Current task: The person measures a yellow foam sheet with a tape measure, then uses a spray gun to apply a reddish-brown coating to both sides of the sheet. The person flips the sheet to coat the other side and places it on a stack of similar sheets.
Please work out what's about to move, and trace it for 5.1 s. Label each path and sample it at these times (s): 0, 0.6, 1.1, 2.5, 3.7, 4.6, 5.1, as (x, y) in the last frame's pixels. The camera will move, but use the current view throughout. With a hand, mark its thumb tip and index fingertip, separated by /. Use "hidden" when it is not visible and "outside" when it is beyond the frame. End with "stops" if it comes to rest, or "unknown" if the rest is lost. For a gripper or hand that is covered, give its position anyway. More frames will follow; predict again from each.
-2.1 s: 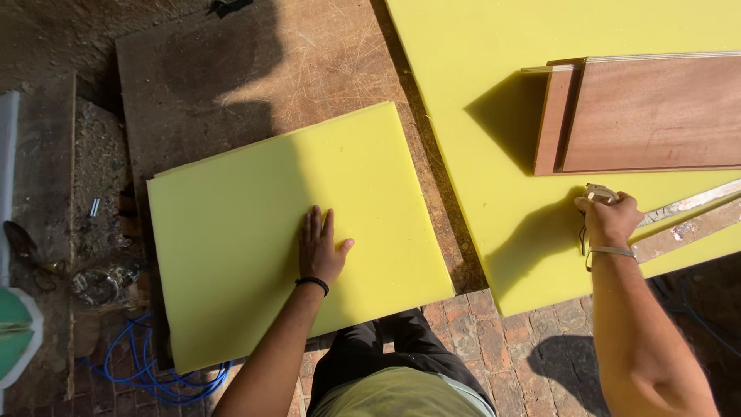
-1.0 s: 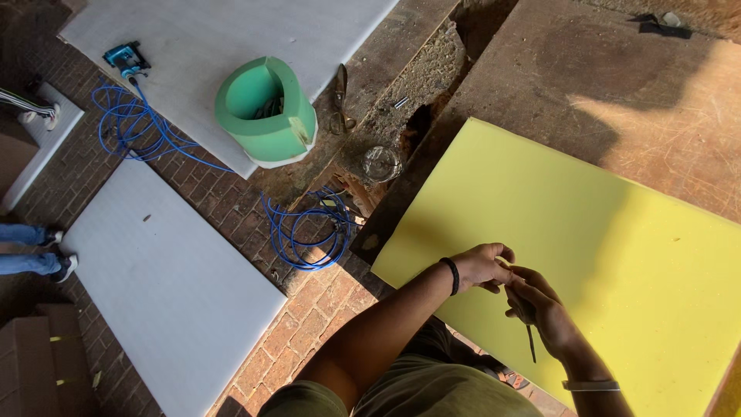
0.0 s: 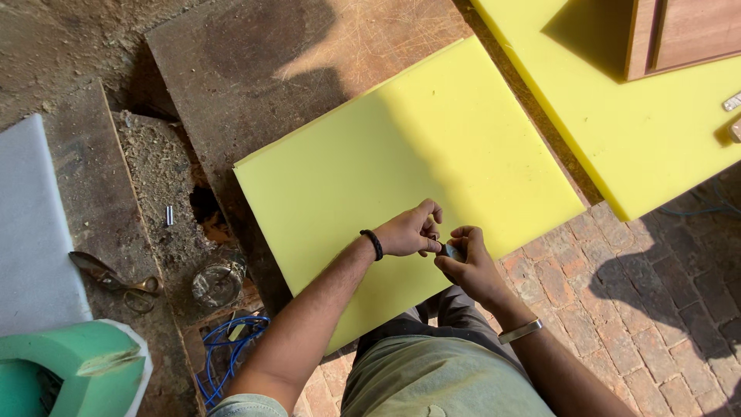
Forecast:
tape measure: (454, 251) (458, 244) (465, 256) (489, 286) (480, 326) (533, 266) (561, 264)
left hand: (441, 248)/(439, 225) (442, 239)/(432, 217) (448, 261)/(441, 239) (341, 113)/(341, 109) (355, 105)/(351, 95) (502, 168)/(497, 180) (481, 166)/(449, 131)
right hand: (439, 259)/(454, 235) (443, 252)/(461, 223) (453, 267)/(464, 231) (474, 267)/(468, 278) (469, 302)/(457, 312) (535, 242)/(521, 251) (554, 241)/(544, 252)

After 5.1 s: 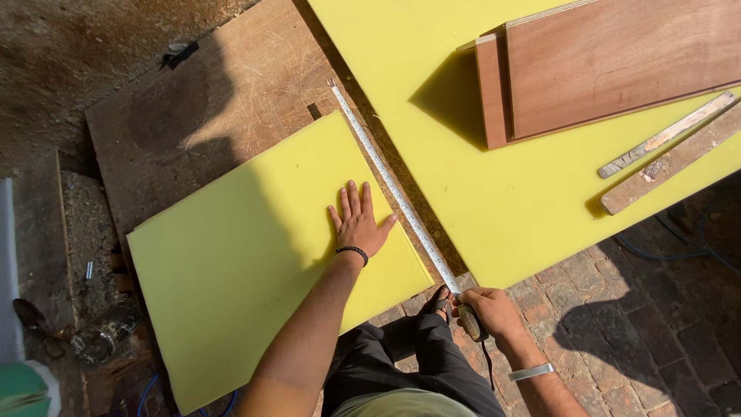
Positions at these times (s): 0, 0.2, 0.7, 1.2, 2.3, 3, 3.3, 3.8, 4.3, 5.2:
tape measure: (471, 321) (472, 323) (465, 348) (433, 352) (462, 347) (508, 281) (482, 227) (476, 154) stops
yellow foam sheet: (278, 255) (278, 255) (259, 256) (244, 256) (261, 256) (262, 251) (262, 251) (262, 251) (267, 237) outside
left hand: (394, 217)/(363, 182) (395, 220)/(355, 186) (327, 223)/(305, 190) (293, 224)/(293, 184) (363, 211)/(354, 185) (409, 211)/(371, 185) (388, 223)/(366, 195) (341, 258)/(308, 236) (259, 296)/(224, 295) (271, 308)/(240, 303)
right hand: (465, 296)/(457, 306) (464, 298)/(455, 308) (460, 323)/(452, 334) (435, 326)/(430, 336) (462, 317)/(453, 322) (503, 254)/(496, 262) (476, 203)/(474, 210) (467, 146)/(483, 131) (411, 201)/(430, 185) (486, 41)/(478, 48)

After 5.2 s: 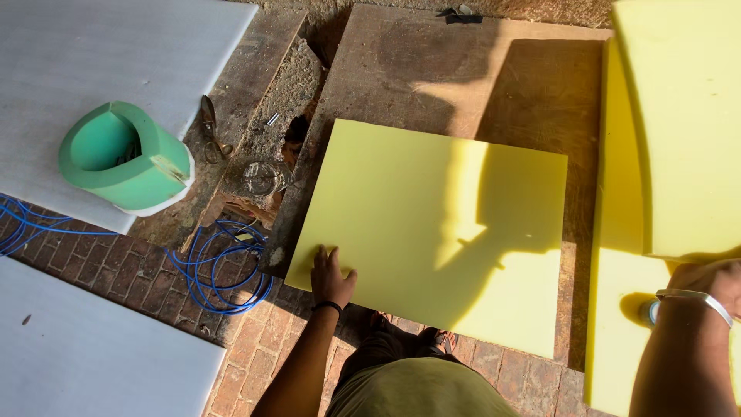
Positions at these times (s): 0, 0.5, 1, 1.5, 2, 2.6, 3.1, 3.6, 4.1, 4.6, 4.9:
yellow foam sheet: (689, 127) outside stops
metal spray gun with cup: (262, 177) (262, 177) (262, 177) (261, 178) (209, 152) (371, 182) (375, 149) (441, 162) (610, 202) (673, 216) (562, 178)
blue air hose: (226, 266) (226, 266) (226, 266) (226, 266) (253, 293) (282, 339) (328, 319) (334, 317) (374, 329) (398, 327) (361, 317)
left hand: (355, 269)/(335, 245) (344, 265)/(326, 244) (306, 208)/(263, 173) (304, 205)/(275, 166) (286, 207)/(249, 153) (330, 235)/(347, 216) (317, 315)/(306, 327) (335, 314)/(329, 319) (379, 332)/(362, 336) (406, 332)/(391, 330) (366, 320)/(354, 318)
right hand: outside/(724, 224) (552, 221)/(543, 221) (388, 246)/(386, 249) (339, 267)/(342, 270) (310, 274)/(332, 257) (379, 217)/(393, 208) (388, 182)/(392, 188) (438, 192)/(441, 195) (562, 213)/(565, 219) (610, 224)/(611, 227) (520, 197)/(521, 202)

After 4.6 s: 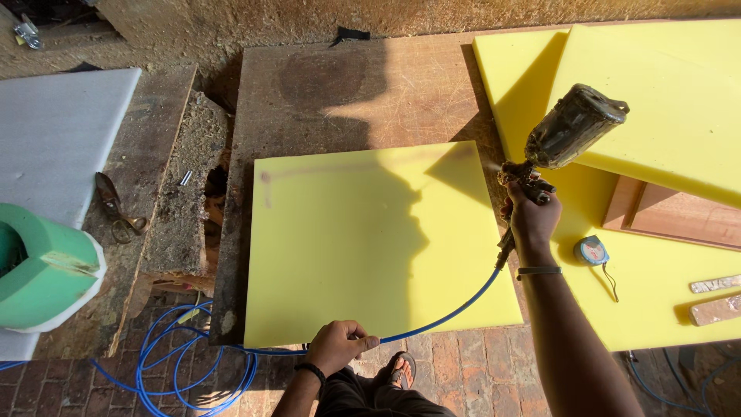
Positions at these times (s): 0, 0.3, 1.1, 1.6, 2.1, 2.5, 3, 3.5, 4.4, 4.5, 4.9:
metal spray gun with cup: (549, 158) (464, 151) (345, 190) (347, 256) (336, 293) (408, 308) (529, 335) (620, 357) (602, 223) (597, 219) (471, 204)
blue air hose: (370, 342) (330, 347) (260, 369) (268, 401) outside outside outside outside (364, 374) (358, 373) (319, 381)
left hand: (378, 342)/(364, 346) (336, 345)/(324, 348) (268, 368)/(260, 359) (270, 403)/(260, 390) outside outside outside/(337, 415) outside/(371, 405) (372, 368)/(363, 366) (367, 366)/(359, 364) (328, 376)/(319, 368)
right hand: (513, 182)/(514, 185) (437, 181)/(439, 185) (333, 226)/(338, 226) (333, 296)/(341, 289) (328, 338)/(337, 336) (390, 347)/(393, 346) (495, 363)/(494, 361) (572, 371)/(569, 373) (552, 245)/(556, 245) (546, 241)/(552, 237) (439, 241)/(443, 238)

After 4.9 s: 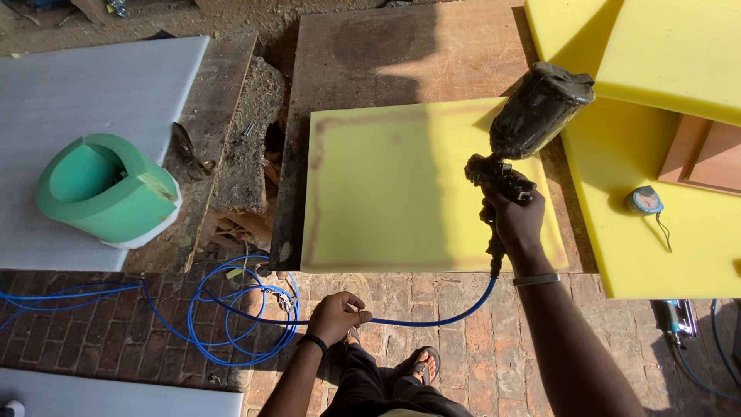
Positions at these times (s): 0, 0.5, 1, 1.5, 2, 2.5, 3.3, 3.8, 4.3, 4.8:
metal spray gun with cup: (521, 148) (447, 178) (459, 209) (515, 192) (539, 218) (578, 246) (643, 238) (643, 226) (602, 231) (534, 233)
blue air hose: (361, 320) (337, 333) (340, 339) (346, 331) (364, 340) (384, 337) (406, 333) (407, 334) (400, 337) (391, 341)
left hand: (369, 317)/(361, 311) (353, 331)/(344, 319) (358, 345)/(350, 330) (365, 332)/(355, 321) (379, 342)/(371, 328) (397, 340)/(389, 324) (417, 332)/(406, 320) (421, 335)/(409, 323) (413, 339)/(403, 324) (407, 346)/(398, 326)
right hand: (486, 186)/(489, 184) (429, 218)/(431, 215) (438, 253)/(444, 242) (477, 225)/(485, 213) (499, 259)/(506, 242) (535, 276)/(543, 270) (587, 264)/(592, 260) (587, 255)/(596, 245) (560, 260)/(564, 256) (510, 274)/(511, 278)

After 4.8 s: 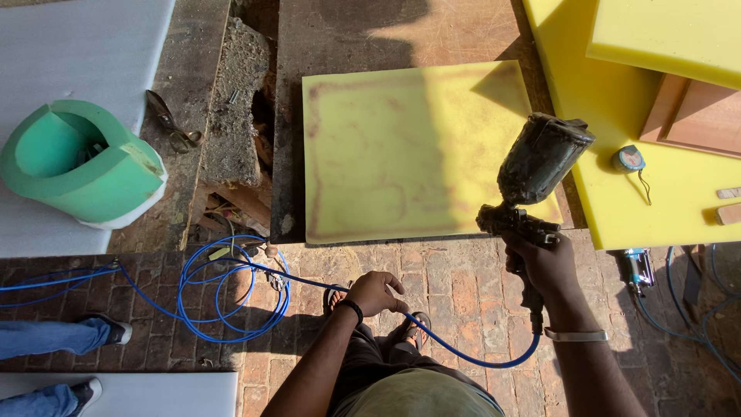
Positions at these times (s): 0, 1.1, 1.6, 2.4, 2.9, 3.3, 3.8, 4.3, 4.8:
metal spray gun with cup: (530, 195) (518, 151) (553, 144) (610, 145) (578, 196) (489, 180) (463, 123) (457, 170) (437, 173)
blue air hose: (394, 306) (343, 266) (346, 258) (415, 268) (420, 294) (373, 301) (321, 292) (349, 292) (344, 302)
left hand: (407, 310)/(397, 293) (364, 273)/(357, 259) (364, 261)/(358, 249) (425, 274)/(413, 263) (430, 298)/(419, 281) (386, 301)/(375, 283) (343, 287)/(333, 276) (368, 297)/(362, 280) (363, 304)/(354, 287)
right hand: (508, 235)/(509, 238) (475, 191)/(479, 188) (505, 181)/(508, 180) (569, 183)/(574, 181) (551, 232)/(552, 235) (472, 221)/(473, 223) (431, 172)/(434, 159) (439, 218)/(441, 215) (425, 218)/(429, 214)

